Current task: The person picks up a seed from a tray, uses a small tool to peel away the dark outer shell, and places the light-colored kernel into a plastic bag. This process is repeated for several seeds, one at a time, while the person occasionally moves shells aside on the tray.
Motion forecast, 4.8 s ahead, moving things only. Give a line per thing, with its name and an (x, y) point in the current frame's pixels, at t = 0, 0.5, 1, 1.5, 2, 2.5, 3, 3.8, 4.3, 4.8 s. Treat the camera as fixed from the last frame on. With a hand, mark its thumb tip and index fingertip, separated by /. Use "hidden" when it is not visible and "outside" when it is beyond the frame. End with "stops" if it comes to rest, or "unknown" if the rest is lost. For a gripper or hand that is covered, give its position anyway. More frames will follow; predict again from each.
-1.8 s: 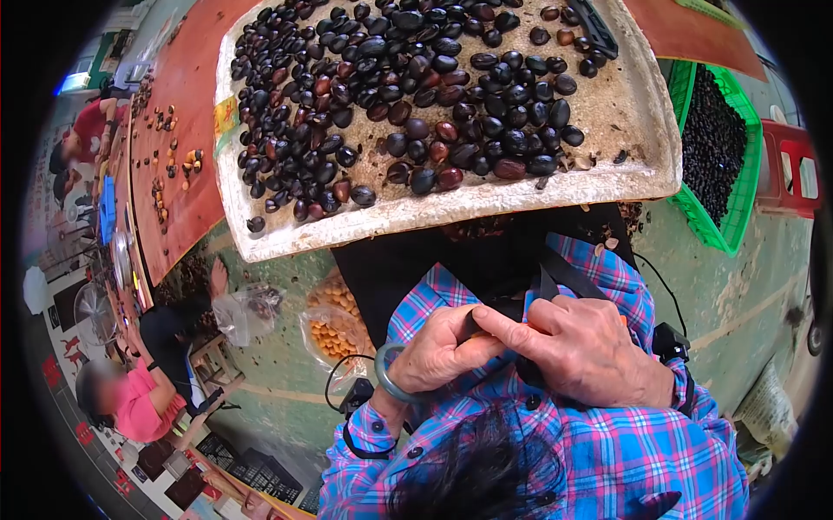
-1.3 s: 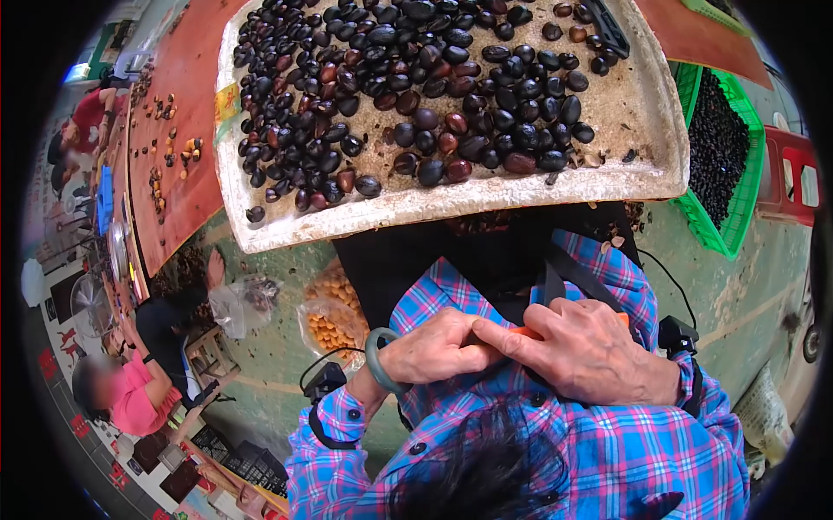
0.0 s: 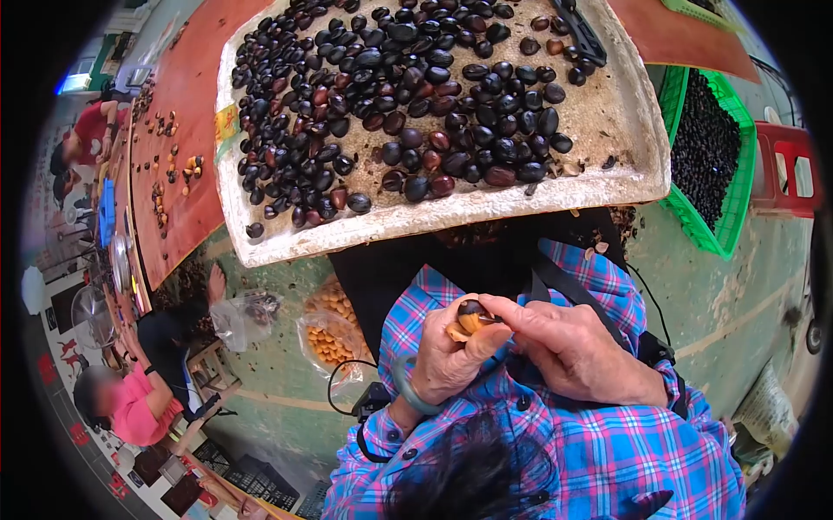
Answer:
small orange-handled knife: hidden (506, 321) hidden hidden hidden (512, 290) (503, 318) hidden hidden hidden
dark-shelled seed with yellow kernel: (471, 317) (471, 315) (468, 310) (472, 326) (484, 325) (454, 307) (458, 305) (456, 305) (461, 305) (467, 307)
left hand: (510, 329)/(503, 315) (487, 334)/(498, 330) (494, 318)/(493, 326) (497, 334)/(492, 347) (509, 350)/(493, 330) (442, 320)/(488, 309) (465, 320)/(479, 286) (471, 318)/(479, 280) (483, 318)/(479, 281) (484, 321)/(481, 284)
right hand: (520, 347)/(488, 292) (533, 334)/(493, 280) (527, 339)/(485, 285) (531, 352)/(477, 302) (523, 337)/(482, 294) (520, 309)/(494, 265) (512, 336)/(478, 281) (523, 341)/(481, 288) (525, 338)/(485, 287) (513, 326)/(477, 285)

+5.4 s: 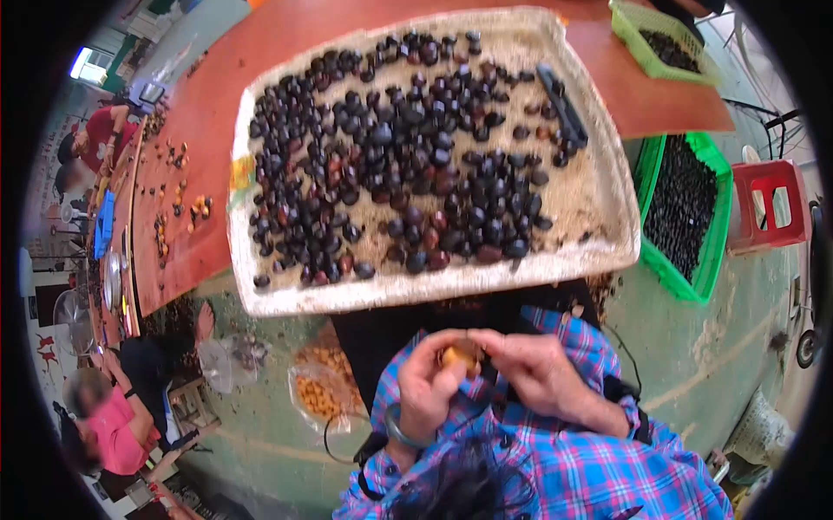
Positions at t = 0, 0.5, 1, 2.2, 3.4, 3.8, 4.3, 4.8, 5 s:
small orange-handled knife: hidden (508, 330) (507, 348) (513, 339) (516, 307) (504, 321) (493, 339) stops
dark-shelled seed with yellow kernel: (458, 357) (449, 354) (479, 366) hidden hidden hidden hidden hidden hidden
dark-shelled seed with yellow kernel: hidden hidden hidden hidden hidden (468, 310) (463, 329) stops
left hand: (459, 364)/(461, 332) (449, 373)/(427, 314) (491, 377)/(484, 347) (306, 391)/(301, 391) (439, 171)/(435, 153) (478, 324)/(470, 290) (480, 347)/(466, 310) stops
right hand: (494, 367)/(472, 335) (500, 339)/(495, 313) (484, 370)/(479, 351) (485, 359)/(489, 354) (519, 316)/(500, 302) (506, 332)/(489, 289) (499, 355)/(479, 308) (506, 360)/(483, 312) (509, 361)/(482, 315)

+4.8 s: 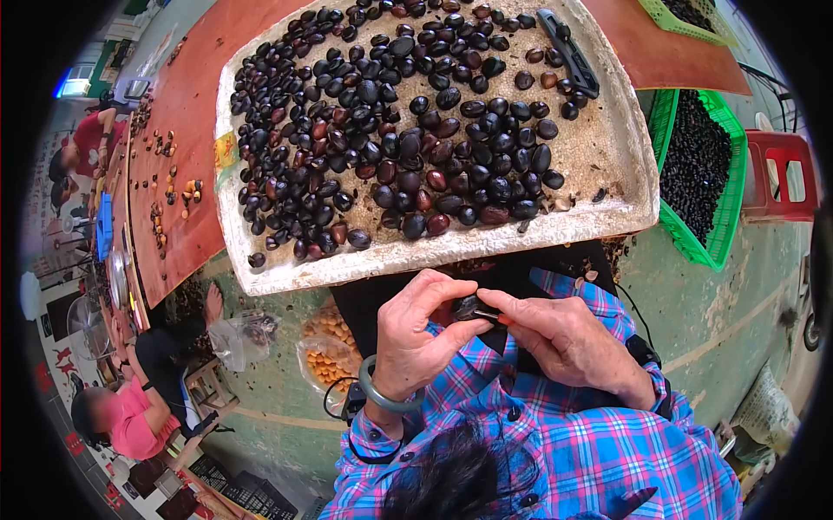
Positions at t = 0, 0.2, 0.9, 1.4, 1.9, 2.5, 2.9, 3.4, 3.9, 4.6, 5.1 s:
small orange-handled knife: (504, 318) (503, 319) hidden hidden hidden (501, 300) (499, 311) (494, 327) hidden hidden (489, 343)
dark-shelled seed with yellow kernel: (470, 308) (469, 308) (467, 299) (467, 297) (474, 355) (459, 313) (453, 318) (456, 316) (456, 313) (452, 345) (450, 347)
left hand: (487, 325)/(472, 285) (486, 324)/(471, 285) (487, 310)/(470, 278) (494, 309)/(478, 283) (482, 379)/(478, 369) (472, 334)/(459, 287) (475, 344)/(452, 293) (480, 339)/(447, 296) (487, 326)/(455, 297) (475, 350)/(472, 336) (470, 360)/(470, 357)
right hand: (514, 335)/(487, 284) (519, 336)/(486, 287) (514, 333)/(481, 277) (515, 331)/(480, 276) (509, 343)/(470, 301) (510, 311)/(495, 297) (514, 329)/(480, 286) (499, 343)/(478, 293) (510, 342)/(470, 291) (507, 362)/(463, 323) (501, 354)/(475, 318)

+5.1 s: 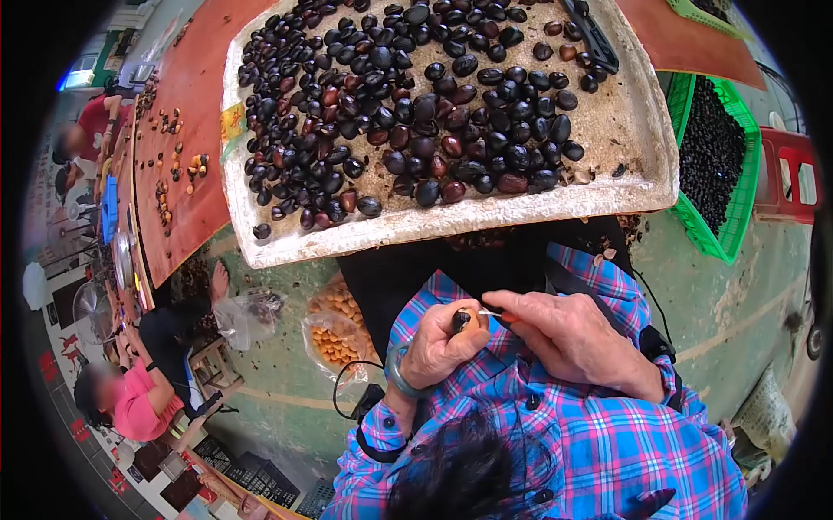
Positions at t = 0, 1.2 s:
dark-shelled seed with yellow kernel: (463, 321) (476, 356)
left hand: (485, 334)/(485, 333) (499, 374)/(508, 357)
right hand: (517, 330)/(492, 289) (529, 372)/(481, 336)

